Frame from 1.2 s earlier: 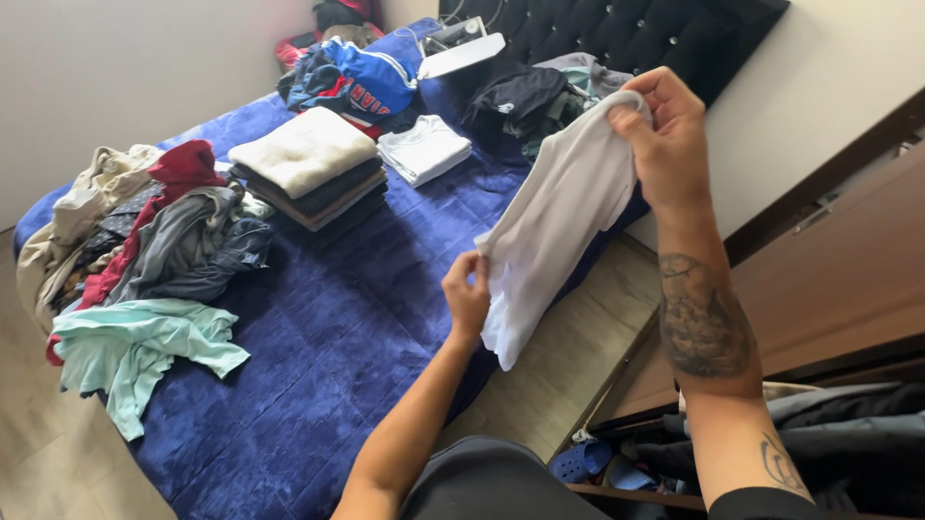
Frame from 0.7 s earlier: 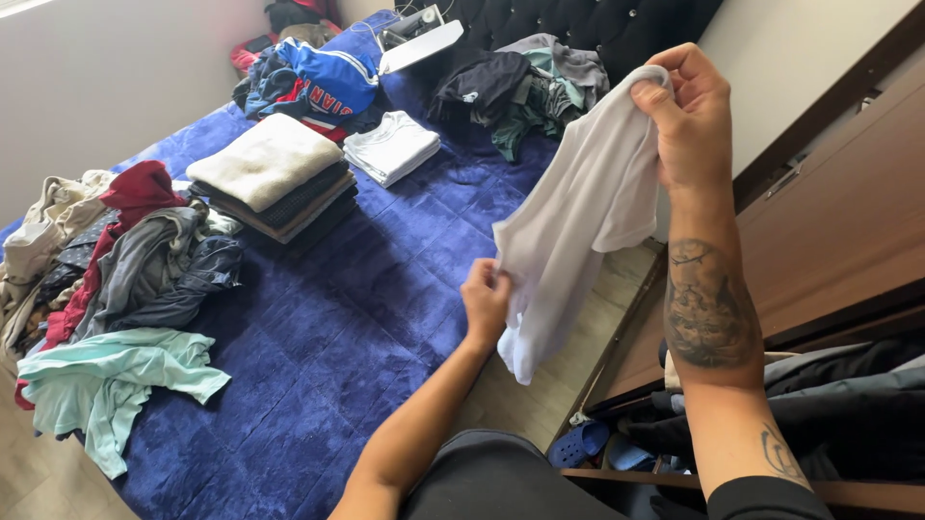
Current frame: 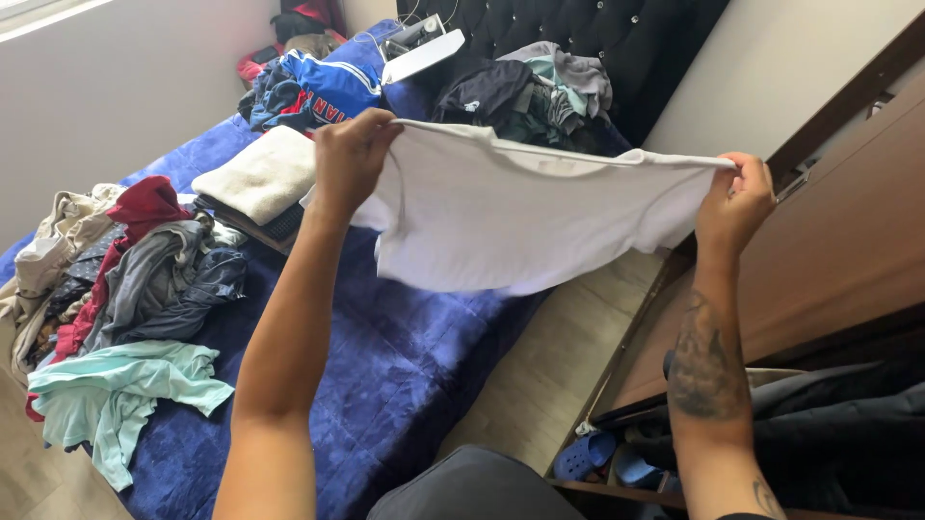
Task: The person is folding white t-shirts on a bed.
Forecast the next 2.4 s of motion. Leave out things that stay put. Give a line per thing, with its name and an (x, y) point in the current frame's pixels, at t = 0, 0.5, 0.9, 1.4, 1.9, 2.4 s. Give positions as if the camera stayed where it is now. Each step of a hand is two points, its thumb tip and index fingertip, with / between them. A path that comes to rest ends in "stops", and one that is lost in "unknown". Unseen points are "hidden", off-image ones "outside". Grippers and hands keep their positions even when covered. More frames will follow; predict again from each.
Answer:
white t-shirt: (520, 207) (532, 203) (520, 238) (369, 326) (388, 226) (419, 247)
left hand: (399, 126)/(393, 122) (369, 90)/(371, 86) (328, 118)/(325, 108) (160, 244)/(170, 249) (305, 117)/(306, 116) (398, 170)/(394, 169)
right hand: (722, 160)/(719, 158) (759, 130)/(746, 137) (763, 233)/(762, 224) (578, 372)/(597, 364) (516, 216)/(518, 219) (531, 227)/(532, 232)

